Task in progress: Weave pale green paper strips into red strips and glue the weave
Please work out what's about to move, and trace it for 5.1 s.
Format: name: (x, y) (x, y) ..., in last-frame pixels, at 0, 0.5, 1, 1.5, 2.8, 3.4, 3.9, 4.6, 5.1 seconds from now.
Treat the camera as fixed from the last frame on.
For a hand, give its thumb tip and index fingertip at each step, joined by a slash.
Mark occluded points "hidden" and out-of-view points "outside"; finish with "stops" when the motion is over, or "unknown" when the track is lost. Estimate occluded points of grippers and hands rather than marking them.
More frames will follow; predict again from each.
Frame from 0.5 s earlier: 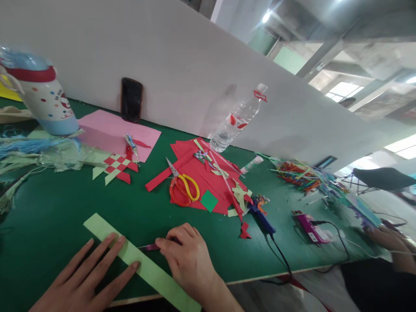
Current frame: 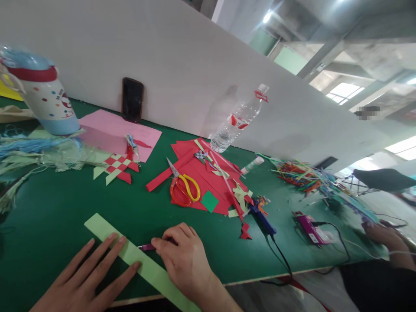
folded pale green paper strip: (141, 262) (144, 267) (143, 268) (143, 267) (142, 267) (144, 269) (143, 267) (143, 267) (145, 271)
left hand: outside/(138, 266) outside/(139, 268) (121, 310)/(138, 265) outside/(138, 266) outside/(138, 266) (120, 298)/(136, 260) (124, 309)/(139, 262) (125, 309)/(140, 262) (125, 309)/(134, 256)

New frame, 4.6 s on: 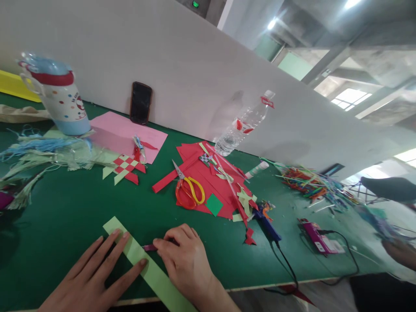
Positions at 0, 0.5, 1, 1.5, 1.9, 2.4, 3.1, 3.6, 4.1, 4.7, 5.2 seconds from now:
left hand: (130, 309)/(146, 263) (130, 310)/(141, 257) outside/(137, 252) (120, 298)/(141, 259) (123, 302)/(143, 263) (123, 308)/(144, 264) (122, 306)/(142, 265) outside/(145, 263) (122, 311)/(145, 265) (124, 304)/(140, 254) (122, 304)/(141, 257)

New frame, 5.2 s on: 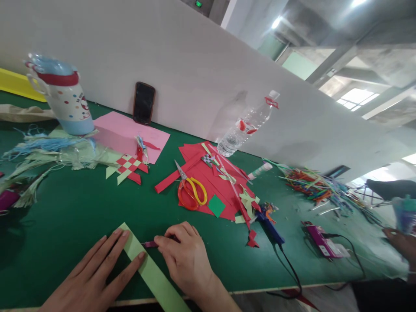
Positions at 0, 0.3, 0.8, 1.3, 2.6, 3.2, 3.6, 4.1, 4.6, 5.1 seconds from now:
purple craft knife: (153, 244) (150, 244) (151, 242) (151, 241) (149, 243) (148, 245) (148, 242) (148, 240) (146, 238) (144, 238)
left hand: (124, 304)/(144, 257) (121, 296)/(144, 257) (122, 299)/(144, 258) (125, 302)/(144, 259) (127, 296)/(136, 248) outside/(134, 250) stops
right hand: (162, 243)/(155, 242) (160, 244)/(153, 242) (159, 242)/(152, 239) (159, 241)/(152, 238) (158, 244)/(151, 239) (158, 247)/(151, 242) (158, 244)/(150, 239) (156, 240)/(150, 236) (154, 239)/(147, 235) (152, 238)/(146, 235)

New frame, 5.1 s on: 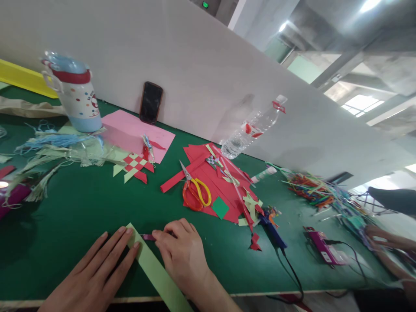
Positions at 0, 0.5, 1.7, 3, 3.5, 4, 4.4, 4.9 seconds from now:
purple craft knife: (151, 237) (149, 235) (146, 228) (208, 235) (252, 216) (209, 194) (225, 191) (221, 194)
folded pale green paper strip: (155, 270) (155, 271) (155, 271) (175, 262) (182, 228) (190, 192) (208, 189) (199, 196)
single pale green paper strip: hidden hidden hidden hidden hidden (203, 270) (182, 178) (182, 178)
left hand: outside/(142, 248) outside/(142, 248) (128, 302)/(141, 248) (138, 249)/(134, 245) unknown
right hand: (159, 238)/(152, 234) (158, 235)/(152, 232) (153, 231)/(148, 227) (206, 239)/(201, 230) (239, 210)/(227, 204) (191, 196)/(191, 206) (211, 191)/(207, 201) (206, 193)/(200, 201)

